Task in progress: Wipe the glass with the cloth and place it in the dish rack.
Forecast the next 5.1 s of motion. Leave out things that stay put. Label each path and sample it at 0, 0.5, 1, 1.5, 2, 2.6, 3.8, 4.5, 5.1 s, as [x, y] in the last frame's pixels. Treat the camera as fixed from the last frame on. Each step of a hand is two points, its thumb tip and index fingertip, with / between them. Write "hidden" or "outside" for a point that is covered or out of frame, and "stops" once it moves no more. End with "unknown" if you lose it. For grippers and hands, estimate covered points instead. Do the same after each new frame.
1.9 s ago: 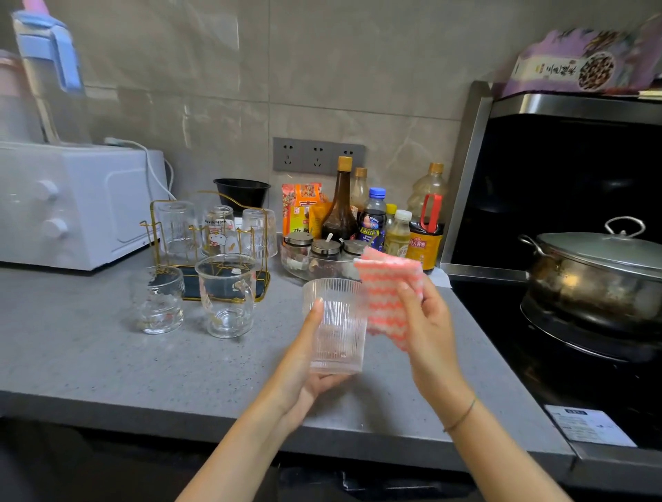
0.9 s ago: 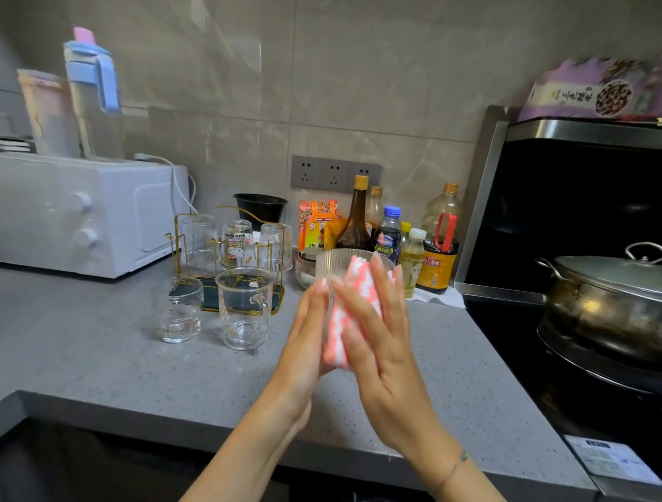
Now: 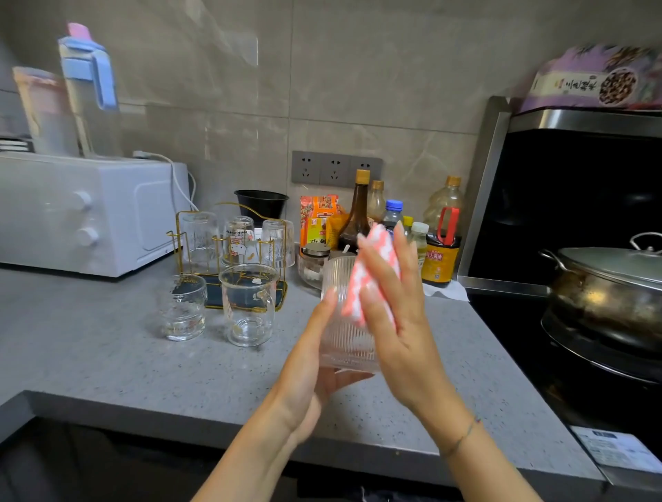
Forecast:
ribbed clear glass: [352, 315] [343, 296] [346, 321] [342, 297] [340, 326] [343, 314] [349, 310] [341, 305] [336, 300]
pink and white striped cloth: [370, 274] [339, 327] [367, 273] [333, 340] [352, 292] [356, 302] [363, 267] [353, 290] [336, 319]
left hand: [340, 292]/[372, 289] [324, 280]/[359, 282] [329, 292]/[365, 289] [330, 275]/[370, 289] [328, 293]/[366, 287] [330, 283]/[371, 281] [334, 275]/[370, 275] [315, 272]/[364, 268] [305, 275]/[362, 276]
right hand: [365, 284]/[361, 236] [328, 347]/[317, 291] [363, 282]/[358, 234] [325, 350]/[309, 300] [338, 305]/[333, 251] [343, 311]/[330, 262] [351, 277]/[346, 228] [332, 302]/[332, 246] [318, 334]/[316, 274]

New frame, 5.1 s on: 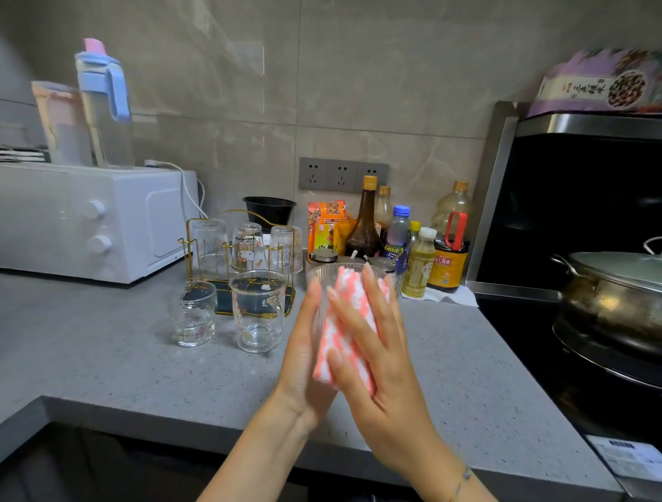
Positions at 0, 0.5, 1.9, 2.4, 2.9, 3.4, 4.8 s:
ribbed clear glass: [348, 307] [352, 327] [344, 307] [358, 319] [350, 303] [355, 332] [355, 306]
pink and white striped cloth: [349, 327] [372, 293] [353, 334] [379, 305] [349, 348] [373, 292] [350, 350]
left hand: [317, 282]/[373, 283] [329, 290]/[381, 292] [322, 281]/[378, 293] [340, 288]/[388, 295] [317, 280]/[381, 291] [332, 297]/[382, 310] [331, 296]/[388, 307]
right hand: [331, 341]/[328, 282] [356, 305]/[350, 253] [334, 351]/[330, 291] [363, 320]/[356, 263] [325, 368]/[326, 300] [359, 302]/[356, 249] [303, 393]/[333, 297]

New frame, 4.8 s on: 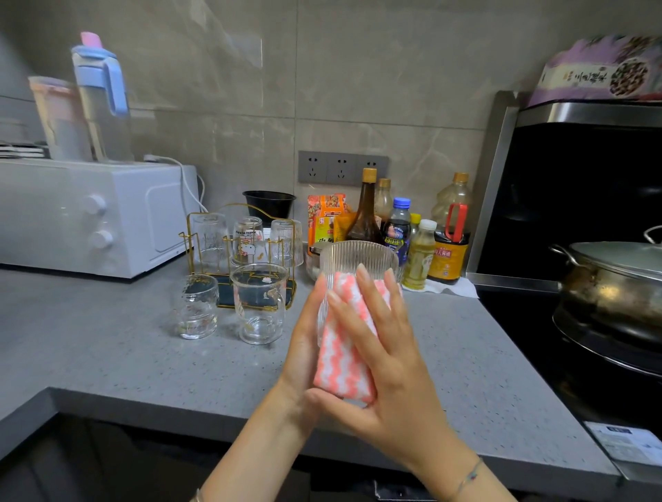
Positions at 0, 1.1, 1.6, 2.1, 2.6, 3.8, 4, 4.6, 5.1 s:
ribbed clear glass: [355, 295] [360, 336] [364, 333] [371, 331] [371, 314] [363, 313] [377, 319] [376, 319] [381, 326]
pink and white striped cloth: [350, 337] [392, 323] [377, 342] [375, 331] [392, 310] [377, 316] [383, 319] [384, 320] [388, 330]
left hand: [331, 286]/[387, 296] [359, 310]/[383, 320] [333, 291]/[355, 306] [338, 293]/[348, 295] [344, 286]/[349, 297] [351, 281]/[347, 280] [376, 309]/[354, 286] [335, 276]/[384, 308] [360, 301]/[360, 291]
right hand: [304, 380]/[332, 287] [375, 363]/[365, 333] [353, 377]/[354, 372] [360, 370]/[338, 333] [363, 326]/[369, 306] [355, 356]/[353, 318] [357, 361]/[348, 323] [358, 342]/[358, 327] [374, 326]/[362, 309]

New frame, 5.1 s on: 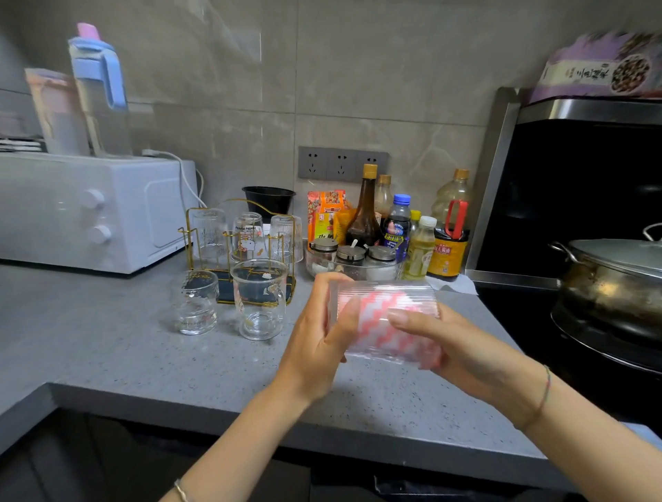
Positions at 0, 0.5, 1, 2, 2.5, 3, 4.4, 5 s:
ribbed clear glass: [384, 321] [376, 319] [375, 313] [380, 318] [374, 311] [369, 300] [381, 315] [372, 301]
pink and white striped cloth: [391, 325] [382, 320] [384, 317] [384, 318] [389, 306] [381, 301] [388, 320] [385, 299]
left hand: [364, 297]/[362, 286] [351, 277]/[371, 291] [356, 297]/[353, 284] [347, 280]/[358, 297] [342, 298]/[349, 285] [336, 270]/[346, 268] [363, 310]/[355, 269] [353, 274]/[357, 275]
right hand: [378, 322]/[365, 304] [363, 337]/[359, 327] [361, 311]/[358, 310] [372, 342]/[356, 312] [368, 312]/[370, 305] [353, 314]/[354, 298] [372, 317]/[356, 300] [365, 321]/[371, 298]

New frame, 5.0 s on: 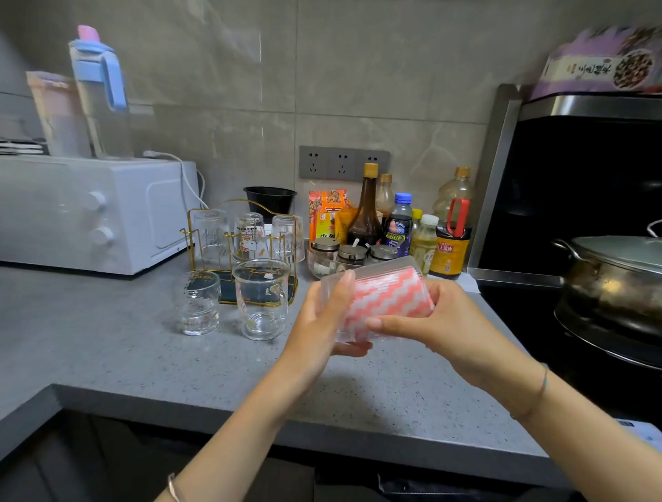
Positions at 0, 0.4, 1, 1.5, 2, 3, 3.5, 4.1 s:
ribbed clear glass: [374, 300] [389, 305] [373, 294] [395, 305] [368, 346] [351, 313] [354, 302] [352, 306]
pink and white striped cloth: [387, 298] [393, 308] [391, 290] [401, 300] [406, 309] [354, 286] [361, 287] [362, 287]
left hand: [355, 273]/[359, 275] [388, 324]/[361, 262] [368, 281]/[348, 267] [396, 345]/[372, 285] [365, 289]/[396, 313] [329, 273]/[385, 299] [327, 260]/[392, 290] [325, 274]/[376, 297]
right hand: [367, 321]/[373, 297] [385, 328]/[366, 295] [375, 308]/[381, 304] [385, 313]/[386, 311] [384, 290]/[377, 303] [360, 335]/[341, 292] [358, 330]/[343, 283] [354, 336]/[345, 276]

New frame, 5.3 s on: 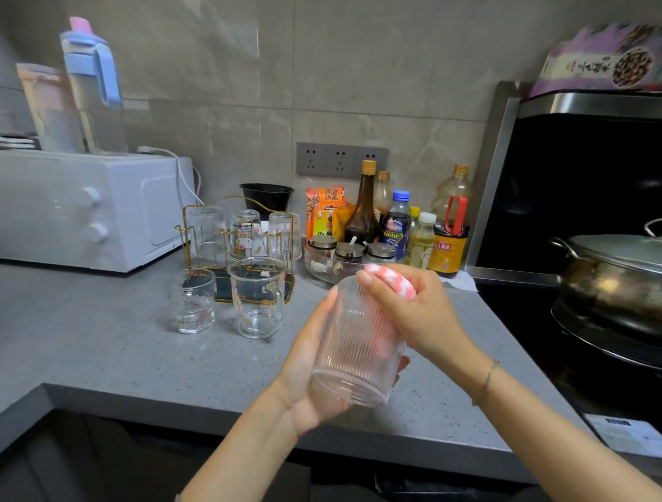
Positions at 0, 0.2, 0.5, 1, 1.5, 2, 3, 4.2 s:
ribbed clear glass: [361, 340] [369, 333] [371, 315] [371, 312] [378, 310] [373, 304] [368, 306] [374, 300]
pink and white striped cloth: [391, 295] [399, 289] [389, 276] [400, 276] [404, 266] stops
left hand: [342, 287]/[395, 315] [356, 290]/[400, 322] [385, 335]/[379, 303] [380, 328]/[382, 300] [397, 327]/[397, 303] [405, 328]/[393, 292] [371, 297]/[398, 299] [388, 304]/[384, 285]
right hand: [358, 276]/[357, 291] [367, 267]/[375, 289] [389, 234]/[373, 274] [371, 255]/[393, 288] [371, 245]/[395, 282] [377, 242]/[400, 282] [376, 233]/[395, 278] [377, 236]/[390, 269]

